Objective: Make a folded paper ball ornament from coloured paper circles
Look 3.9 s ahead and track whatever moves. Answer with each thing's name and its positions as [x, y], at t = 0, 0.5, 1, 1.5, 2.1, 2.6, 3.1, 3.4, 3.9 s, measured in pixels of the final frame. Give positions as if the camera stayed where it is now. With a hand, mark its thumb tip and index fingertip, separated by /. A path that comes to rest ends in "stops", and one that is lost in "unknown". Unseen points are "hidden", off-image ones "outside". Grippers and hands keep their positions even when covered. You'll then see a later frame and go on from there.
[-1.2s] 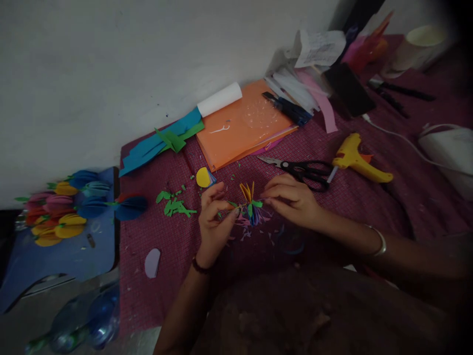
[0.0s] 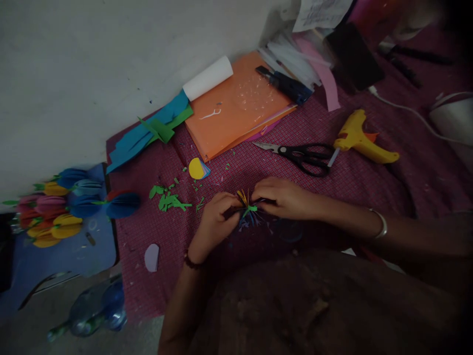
multicoloured folded paper ball ornament: [248, 210] [252, 209] [251, 193] [256, 196] [257, 198] [251, 205] [254, 198] [235, 200] [238, 195]
left hand: [239, 213]/[246, 209] [249, 212]/[252, 214] [214, 198]/[214, 199] [246, 208]/[241, 211] [238, 211]/[247, 203] [239, 207]/[244, 207] [250, 212]/[254, 204] [228, 203]/[231, 203] [234, 202]/[231, 201]
right hand: [259, 204]/[253, 206] [258, 206]/[257, 211] [258, 187]/[260, 187] [255, 191]/[262, 189] [256, 191]/[259, 188] [256, 202]/[257, 196] [254, 199]/[258, 197] [261, 206]/[255, 204] [263, 195]/[257, 193]

